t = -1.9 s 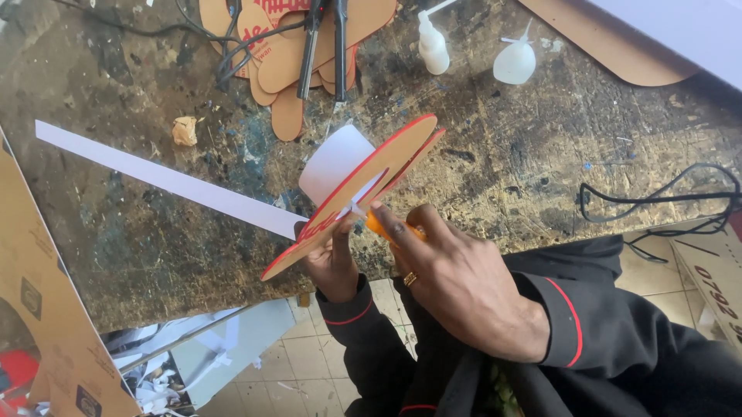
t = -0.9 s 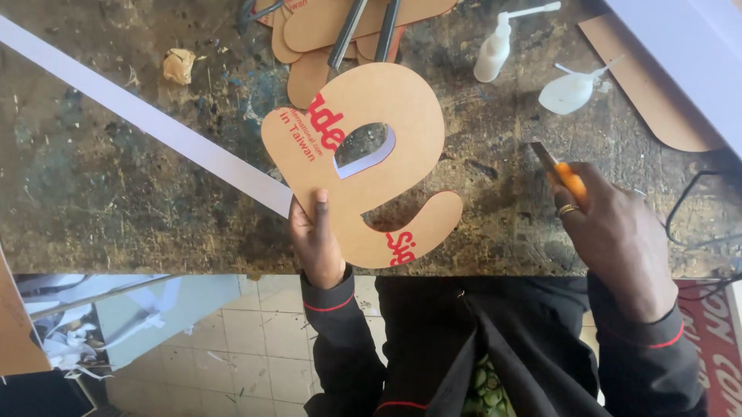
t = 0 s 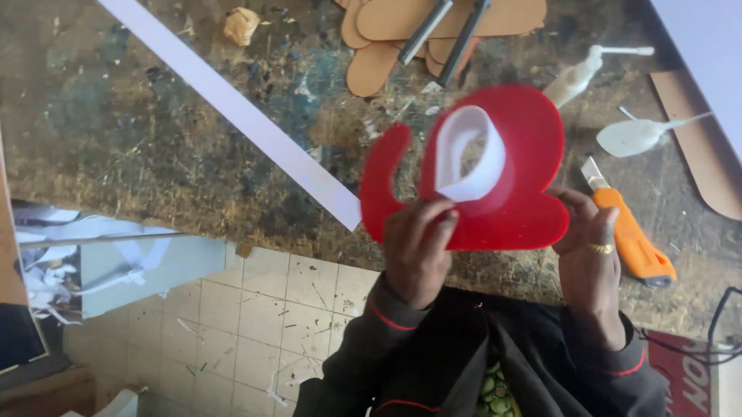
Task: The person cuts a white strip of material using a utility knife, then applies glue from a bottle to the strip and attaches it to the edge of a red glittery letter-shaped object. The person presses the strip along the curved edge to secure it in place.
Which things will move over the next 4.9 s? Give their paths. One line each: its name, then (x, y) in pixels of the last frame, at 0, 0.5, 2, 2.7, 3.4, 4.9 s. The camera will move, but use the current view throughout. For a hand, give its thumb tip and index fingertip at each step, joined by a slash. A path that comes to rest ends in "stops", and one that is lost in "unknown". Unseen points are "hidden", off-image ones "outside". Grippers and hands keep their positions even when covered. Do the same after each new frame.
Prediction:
red letter-shaped acrylic piece: (464, 180) (459, 185) (444, 156) stops
long white strip: hidden hidden outside (378, 180) (334, 173) (336, 178)
left hand: (445, 218)/(454, 216) (362, 186)/(343, 163) (450, 221)/(467, 209) (192, 120)/(202, 87) (483, 300)/(535, 223) (388, 204)/(386, 195)
right hand: (617, 211)/(552, 192) (525, 223)/(532, 210) outside (614, 269)/(630, 228) (489, 267)/(498, 221) (534, 294)/(544, 220)

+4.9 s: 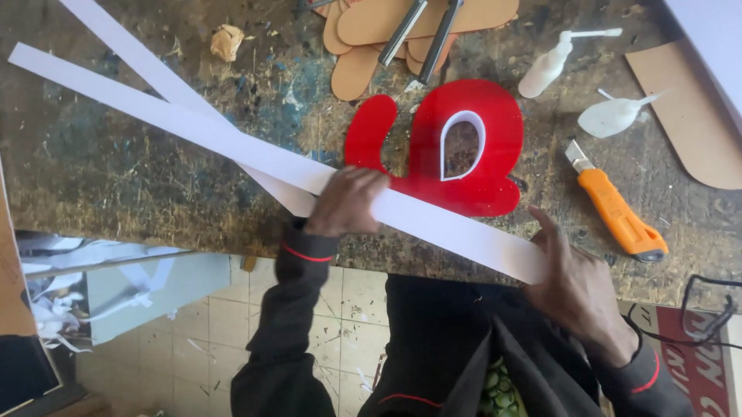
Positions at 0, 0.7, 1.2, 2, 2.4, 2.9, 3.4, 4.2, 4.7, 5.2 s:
shorter white strip: (180, 93) (180, 93) (180, 93) (180, 93) (180, 93) (180, 93) (180, 93) (249, 45) (251, 28) (251, 28)
long white strip: (330, 182) (322, 171) (350, 195) (392, 211) (410, 210) (400, 220) (411, 208) (352, 147) (348, 200) (359, 206)
left hand: (384, 204)/(381, 195) (401, 210)/(401, 167) (444, 234)/(458, 219) (413, 222)/(425, 200) (264, 173)/(267, 160) (362, 218)/(380, 198) (216, 139)/(207, 131) (250, 80)/(225, 57) (213, 137)/(235, 130) (277, 150)/(276, 150)
right hand: (534, 282)/(538, 208) (538, 274)/(550, 250) (466, 266)/(472, 233) (545, 289)/(555, 252) (636, 307)/(635, 263) (578, 298)/(577, 259) unknown

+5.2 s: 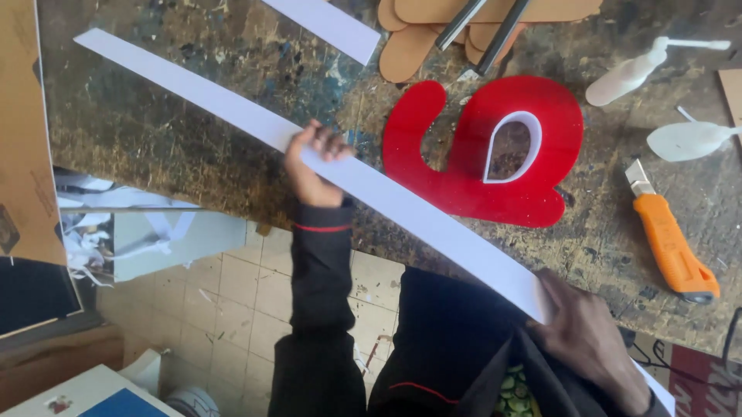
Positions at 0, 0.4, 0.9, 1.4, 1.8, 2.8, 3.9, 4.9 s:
long white strip: (388, 199) (386, 207) (283, 172) (295, 172) (299, 174) (287, 181) (293, 169) (312, 161)
left hand: (311, 131)/(310, 131) (372, 177)/(382, 179) (251, 136)/(258, 129) (259, 144)/(264, 122) (260, 146)/(263, 128) (248, 160)/(259, 150) (245, 145)/(262, 128) (337, 179)/(334, 160)
right hand: (528, 323)/(532, 281) (484, 303)/(494, 250) (561, 299)/(568, 289) (541, 293)/(528, 286) (525, 314)/(518, 279) (606, 300)/(607, 291) (531, 287)/(537, 280) (515, 306)/(531, 257)

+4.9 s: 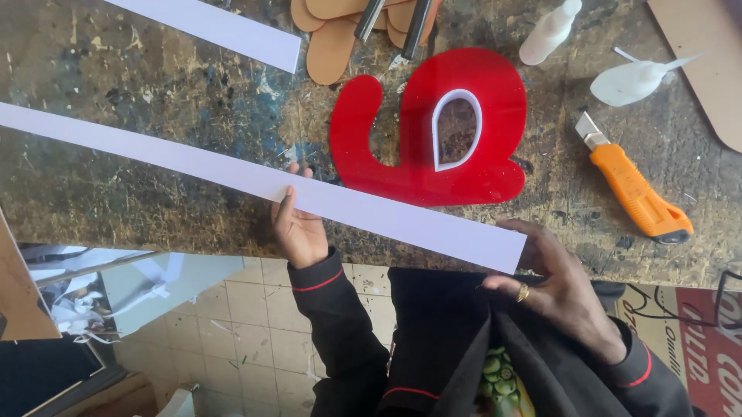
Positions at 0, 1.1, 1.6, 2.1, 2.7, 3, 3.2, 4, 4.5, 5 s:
red letter-shaped acrylic piece: (422, 133) (422, 133) (425, 147) (453, 189) (454, 189) (474, 182) (486, 175) (463, 113) (462, 144) (483, 194)
long white strip: (255, 180) (242, 174) (191, 183) (176, 165) (173, 144) (177, 148) (168, 141) (213, 104) (189, 136) (161, 142)
left hand: (290, 190)/(285, 170) (483, 273)/(491, 227) (430, 299)/(449, 253) (384, 245)/(400, 211) (389, 195)/(393, 149) (393, 211)/(401, 180) (378, 196)/(386, 164) (364, 146)/(383, 115) (398, 147)/(396, 138) (428, 129)/(424, 117)
right hand: (491, 282)/(499, 227) (499, 250)/(492, 240) (436, 169)/(469, 101) (477, 180)/(452, 140) (468, 222)/(500, 167) (527, 207)/(486, 142) (539, 194)/(486, 143) (511, 147)/(494, 131) (495, 176)/(482, 148) (502, 176)/(487, 153)

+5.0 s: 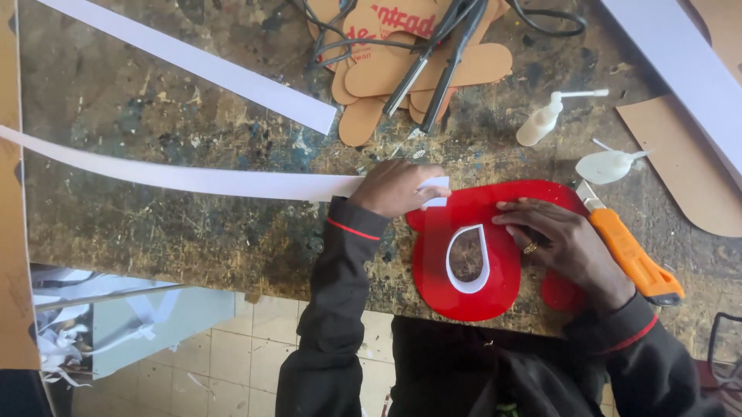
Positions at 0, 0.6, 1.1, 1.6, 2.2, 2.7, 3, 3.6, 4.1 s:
red letter-shaped acrylic piece: (499, 243) (500, 246) (500, 246) (524, 221) (510, 169) (525, 214) (528, 230) (526, 235) (519, 211)
long white strip: (215, 182) (237, 172) (222, 194) (229, 199) (252, 210) (312, 155) (321, 143) stops
left hand: (444, 192)/(440, 182) (446, 166)/(453, 162) (429, 204)/(444, 183) (425, 194)/(429, 190) (414, 197)/(420, 181) (440, 168)/(442, 170) (446, 157)/(448, 162) (451, 158)/(453, 164) (453, 166)/(455, 165)
right hand: (508, 237)/(495, 216) (460, 217)/(466, 191) (464, 237)/(481, 201) (486, 271)/(490, 227) (508, 248)/(512, 218) (538, 260)/(527, 253) (539, 271)/(529, 266) (535, 271)/(527, 267) (526, 257)/(521, 245)

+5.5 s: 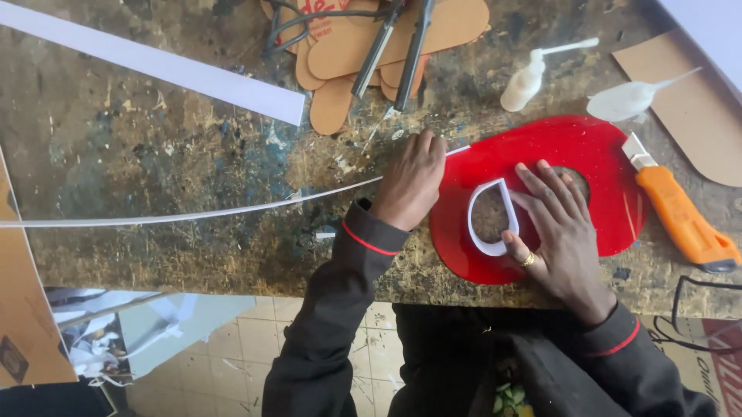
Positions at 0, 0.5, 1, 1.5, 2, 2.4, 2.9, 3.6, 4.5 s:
red letter-shaped acrylic piece: (524, 191) (535, 190) (534, 192) (541, 195) stops
long white strip: (226, 212) (235, 209) (238, 208) (251, 204) stops
left hand: (421, 165)/(438, 160) (441, 156)/(444, 151) (446, 160)/(450, 155) (448, 157)/(450, 153) (451, 156)/(453, 153) (451, 156)/(453, 153) (453, 154)/(455, 150) stops
right hand: (504, 232)/(507, 197) (507, 234)/(511, 196) (507, 235)/(522, 199) (647, 231)/(594, 195) (622, 222)/(580, 196) (596, 216)/(566, 199) (577, 210)/(560, 199) (521, 215)/(534, 203) (558, 203)/(549, 204)

